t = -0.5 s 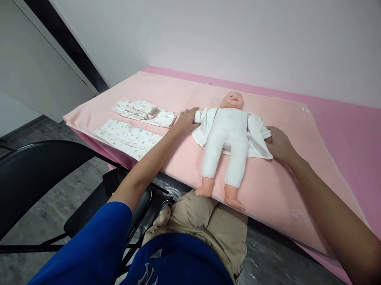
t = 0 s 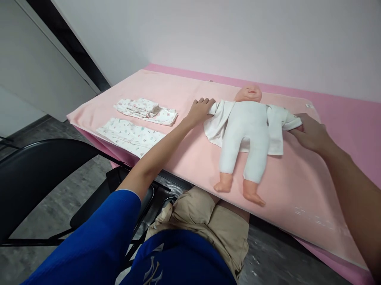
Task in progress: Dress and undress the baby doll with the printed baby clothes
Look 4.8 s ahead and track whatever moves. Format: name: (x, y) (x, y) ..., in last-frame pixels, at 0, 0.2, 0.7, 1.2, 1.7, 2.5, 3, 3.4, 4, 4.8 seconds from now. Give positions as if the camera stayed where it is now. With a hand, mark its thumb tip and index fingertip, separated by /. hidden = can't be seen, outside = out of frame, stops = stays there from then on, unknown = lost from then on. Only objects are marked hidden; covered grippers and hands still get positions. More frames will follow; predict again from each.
printed white baby shirt: (276, 129) (280, 128) (280, 130) (280, 132) (281, 131) (291, 133) (291, 133) (259, 118) (259, 120) (261, 115)
left hand: (211, 115)/(214, 104) (217, 113)/(220, 103) (221, 117)/(225, 106) (223, 117)/(219, 112) (221, 118)/(219, 107) (214, 114)/(214, 118) unknown
right hand: (282, 125)/(286, 129) (284, 125)/(290, 127) (274, 132)/(281, 128) (283, 127)/(290, 130) (285, 131)/(293, 123) (291, 141)/(286, 137) (301, 127)/(299, 126) (263, 138)/(264, 131) (281, 114)/(279, 128) (261, 143)/(269, 142)

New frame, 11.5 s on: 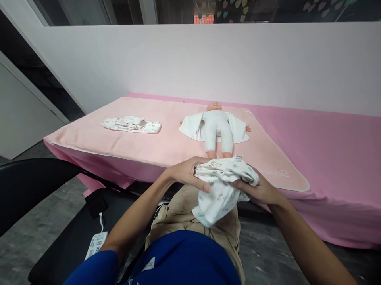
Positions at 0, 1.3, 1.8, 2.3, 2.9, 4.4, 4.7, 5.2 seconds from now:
printed white baby pants: (223, 186) (228, 165) (226, 139) (218, 165) (224, 154) (223, 150) (223, 150) (227, 152)
left hand: (213, 192)/(219, 176) (220, 166)/(225, 160) (220, 130)/(219, 124) (210, 158)/(210, 160) (210, 144)/(209, 145) (227, 131)/(230, 131) stops
right hand: (226, 186)/(217, 171) (226, 170)/(219, 158) (228, 131)/(228, 132) (218, 157)/(217, 154) (219, 148)/(218, 144) (232, 133)/(228, 136) (228, 143)/(223, 141) (231, 139)/(222, 142)

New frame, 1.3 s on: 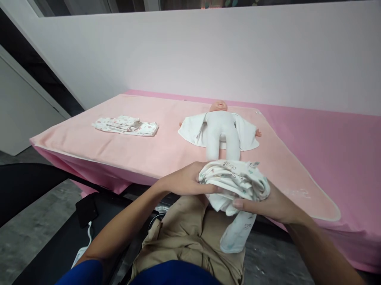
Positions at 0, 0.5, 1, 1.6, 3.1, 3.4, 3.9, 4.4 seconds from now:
printed white baby pants: (235, 190) (232, 152) (220, 179) (228, 167) (228, 161) (228, 162) (233, 165) (233, 161)
left hand: (223, 192)/(230, 181) (224, 140)/(223, 131) (211, 171)/(211, 172) (211, 154)/(210, 154) (233, 139)/(237, 138) (236, 138)/(238, 140) (235, 137)/(235, 141) (229, 151)/(234, 149)
right hand: (232, 199)/(223, 178) (236, 141)/(235, 142) (221, 170)/(220, 165) (222, 159)/(221, 153) (240, 142)/(234, 144) (234, 153)/(228, 150) (239, 149)/(227, 151) (239, 141)/(230, 143)

